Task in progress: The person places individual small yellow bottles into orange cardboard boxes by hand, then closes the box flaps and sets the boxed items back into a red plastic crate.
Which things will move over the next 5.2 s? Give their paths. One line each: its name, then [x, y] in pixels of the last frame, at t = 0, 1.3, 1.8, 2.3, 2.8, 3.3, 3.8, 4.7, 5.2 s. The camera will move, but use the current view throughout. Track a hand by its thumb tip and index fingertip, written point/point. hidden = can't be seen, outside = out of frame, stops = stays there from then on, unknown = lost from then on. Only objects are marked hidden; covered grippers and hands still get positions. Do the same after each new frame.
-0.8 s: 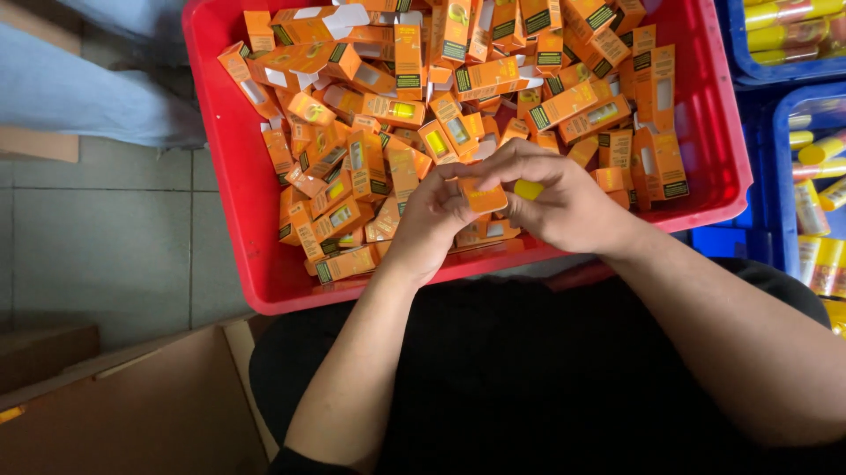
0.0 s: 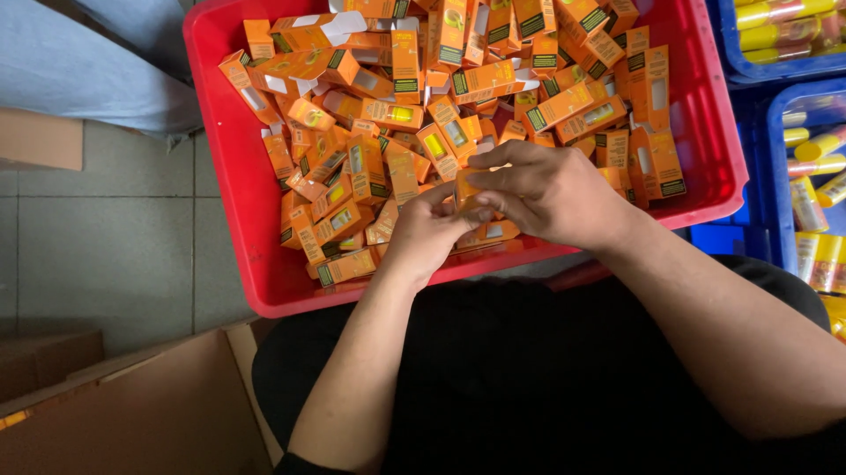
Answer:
orange cardboard box: [473, 189] [404, 214] [405, 174] stops
orange cardboard box: hidden hidden hidden [573, 198] [467, 153] [488, 180] stops
small yellow bottle: hidden hidden hidden hidden [563, 141] [563, 131] [509, 166] [499, 187] [496, 193]
left hand: [498, 212]/[474, 185] [405, 241]/[385, 220] [414, 205]/[388, 205] [507, 227]/[506, 145] [480, 190]/[460, 163] [502, 209]/[484, 174] [506, 208]/[487, 175] [500, 197]/[488, 155] [496, 200]/[493, 146]
right hand: [480, 193]/[473, 181] [522, 207]/[525, 185] [548, 214]/[557, 208] [542, 154]/[526, 153] [588, 144]/[565, 91] [583, 118]/[594, 87] [511, 185]/[537, 130] [525, 176]/[485, 159] [504, 189]/[486, 161]

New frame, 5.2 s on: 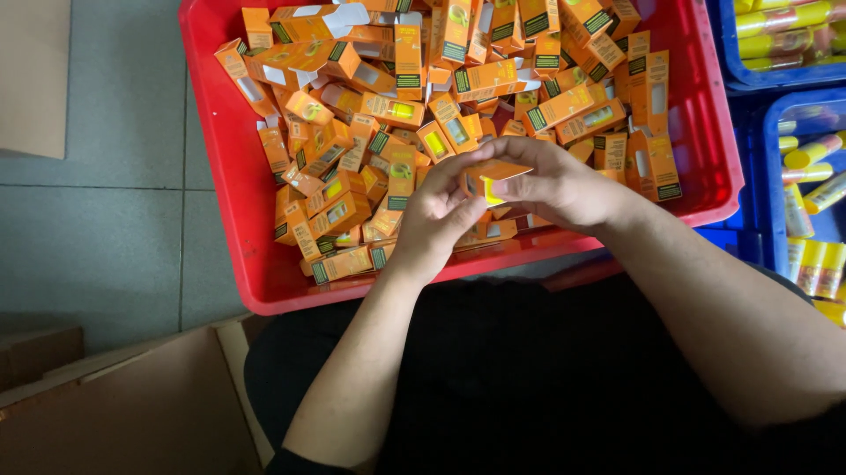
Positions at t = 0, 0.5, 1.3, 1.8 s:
left hand: [493, 199]/[489, 146] [482, 200]/[474, 168] [484, 208]/[468, 172] [491, 208]/[460, 177]
right hand: [500, 189]/[480, 162] [482, 221]/[475, 154] [475, 193]/[476, 169] [495, 178]/[484, 171]

